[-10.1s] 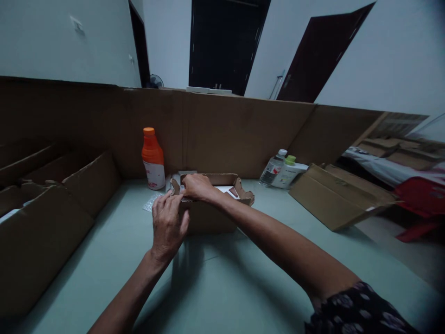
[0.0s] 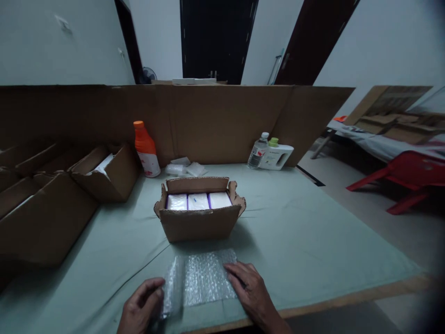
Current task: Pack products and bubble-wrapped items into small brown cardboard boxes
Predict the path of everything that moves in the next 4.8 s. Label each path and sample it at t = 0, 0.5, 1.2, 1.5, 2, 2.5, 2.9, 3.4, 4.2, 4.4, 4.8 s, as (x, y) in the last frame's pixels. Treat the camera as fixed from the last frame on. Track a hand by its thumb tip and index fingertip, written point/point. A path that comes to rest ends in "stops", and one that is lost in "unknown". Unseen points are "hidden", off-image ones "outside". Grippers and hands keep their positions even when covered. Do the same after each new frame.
small cardboard box with purple-edged white packs: (200, 212) (200, 212) (200, 212) (200, 212) (200, 212) (200, 212) (200, 212) (224, 215) (184, 224) (135, 235) (93, 239)
bubble wrap sheet: (199, 279) (197, 275) (196, 189) (201, 199) (205, 203) (206, 205) (70, 206) stops
left hand: (161, 283)/(160, 281) (157, 285)/(160, 283) (165, 198)/(166, 200) (177, 199)/(170, 211) (190, 196)/(189, 205) (195, 203)/(187, 216) (154, 222)/(146, 208) (191, 232)/(178, 209) (148, 256)/(133, 232) (107, 271)/(89, 258) (101, 294)/(65, 292)
right hand: (231, 273)/(222, 267) (230, 273)/(222, 268) (231, 186)/(223, 186) (236, 197)/(232, 202) (229, 193)/(223, 192) (221, 190)/(217, 195) (244, 221)/(244, 205) (242, 230)/(243, 224) (213, 240)/(213, 230) (175, 232)/(174, 218) (135, 221)/(135, 205)

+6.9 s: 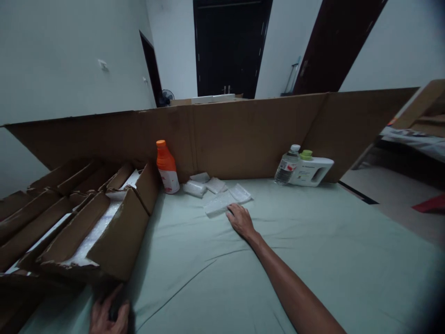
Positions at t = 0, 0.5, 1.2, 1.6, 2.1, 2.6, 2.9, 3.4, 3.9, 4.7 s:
right hand: (229, 213)/(226, 208) (221, 213)/(217, 207) (210, 244)/(205, 238) (210, 244)/(205, 238) (211, 243)/(206, 239) (213, 243)/(209, 238) (214, 243)/(210, 240) (216, 247)/(213, 243) (216, 247)/(214, 242) (222, 247)/(222, 242)

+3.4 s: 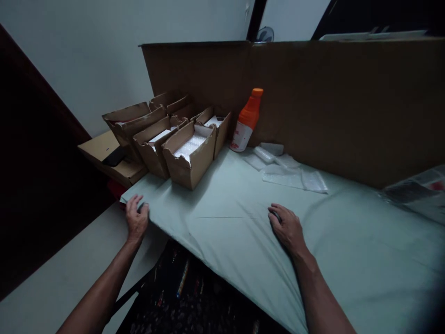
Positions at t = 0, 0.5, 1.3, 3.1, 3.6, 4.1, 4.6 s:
left hand: (147, 204)/(144, 196) (133, 200)/(136, 203) (132, 200)/(129, 202) (124, 200)/(128, 201) (124, 196)/(128, 196) (125, 197)/(129, 196) (129, 199)/(134, 198)
right hand: (270, 213)/(266, 209) (270, 213)/(268, 209) (275, 217)/(274, 214) (275, 215)/(273, 213) (272, 213)/(271, 211) stops

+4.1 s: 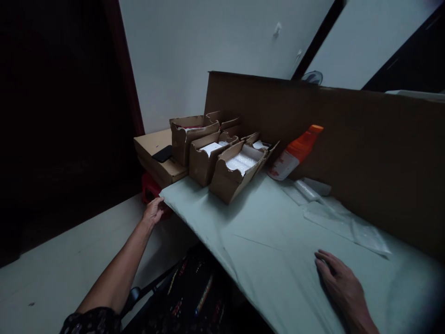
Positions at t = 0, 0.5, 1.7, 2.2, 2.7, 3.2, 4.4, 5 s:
bubble wrap sheet: (241, 162) (241, 162) (241, 162) (241, 162) (241, 162) (241, 162) (241, 162) (238, 173)
right hand: (317, 260)/(314, 256) (316, 259)/(313, 256) (316, 260)/(313, 255) (317, 260)/(313, 255) (317, 261)/(312, 256) (321, 263)/(313, 256) (279, 216)/(273, 210) (243, 173)/(251, 170)

